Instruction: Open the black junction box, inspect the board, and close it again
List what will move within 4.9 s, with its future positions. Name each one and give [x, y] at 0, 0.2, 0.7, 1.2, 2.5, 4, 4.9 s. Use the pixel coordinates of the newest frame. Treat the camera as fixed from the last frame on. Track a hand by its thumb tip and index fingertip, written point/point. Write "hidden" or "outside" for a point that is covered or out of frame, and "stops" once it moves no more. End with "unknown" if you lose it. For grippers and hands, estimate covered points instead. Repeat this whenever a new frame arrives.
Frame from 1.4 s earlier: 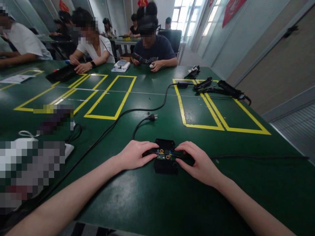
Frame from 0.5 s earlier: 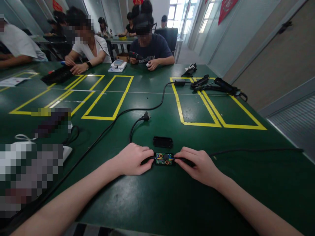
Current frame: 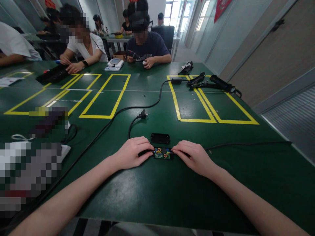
black junction box lid: [160, 138] [160, 138] [160, 138] [163, 143] [164, 142] [163, 150] [165, 153]
left hand: [153, 152]/[154, 153] [154, 153]/[155, 155] [154, 158]/[154, 154] [156, 163]/[161, 136] [155, 160]/[160, 132] [157, 159]/[163, 149] [158, 158]/[159, 153]
right hand: [174, 150]/[171, 154] [173, 150]/[171, 154] [175, 148]/[170, 142] [173, 148]/[168, 147] [171, 146]/[167, 138] [170, 153]/[171, 153] [169, 162]/[164, 154]

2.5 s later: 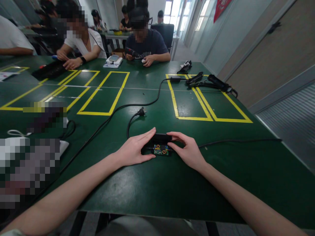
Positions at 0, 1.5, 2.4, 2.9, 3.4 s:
black junction box lid: [161, 139] [161, 146] [163, 149] [162, 152] [163, 153]
left hand: [153, 157]/[158, 129] [154, 155]/[160, 146] [156, 154]/[157, 149] [160, 159]/[158, 149] [165, 160]/[160, 149]
right hand: [169, 143]/[165, 135] [167, 149]/[169, 150] [166, 158]/[162, 150] [164, 159]/[162, 152] [165, 160]/[159, 149]

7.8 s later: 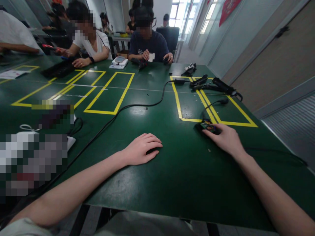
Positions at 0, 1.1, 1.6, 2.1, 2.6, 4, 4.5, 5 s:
green circuit board with black power cord: [209, 127] [184, 142] [183, 148] [188, 143] [173, 145] [160, 142] [159, 140] [160, 153]
black junction box lid: hidden [171, 137] [171, 138] [163, 140] [163, 136] stops
black junction box base: [203, 130] [178, 157] [170, 156] [159, 154] stops
left hand: [159, 152]/[163, 149] [163, 167]/[173, 150] [165, 166]/[161, 159] [160, 159]/[150, 154] [159, 156]/[165, 137] [157, 145]/[150, 143] [153, 140]/[150, 141] [150, 153]/[147, 153]
right hand: [197, 132]/[199, 130] [181, 149]/[176, 141] [182, 153]/[177, 147] [192, 146]/[189, 142] [176, 148]/[173, 145] [162, 150]/[160, 138] [170, 143]/[168, 138] [174, 152]/[173, 155]

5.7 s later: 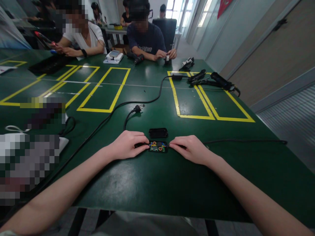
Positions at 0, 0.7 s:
left hand: [148, 146]/[147, 147] [149, 145]/[156, 135]
right hand: [170, 145]/[169, 149] [167, 141]/[162, 132]

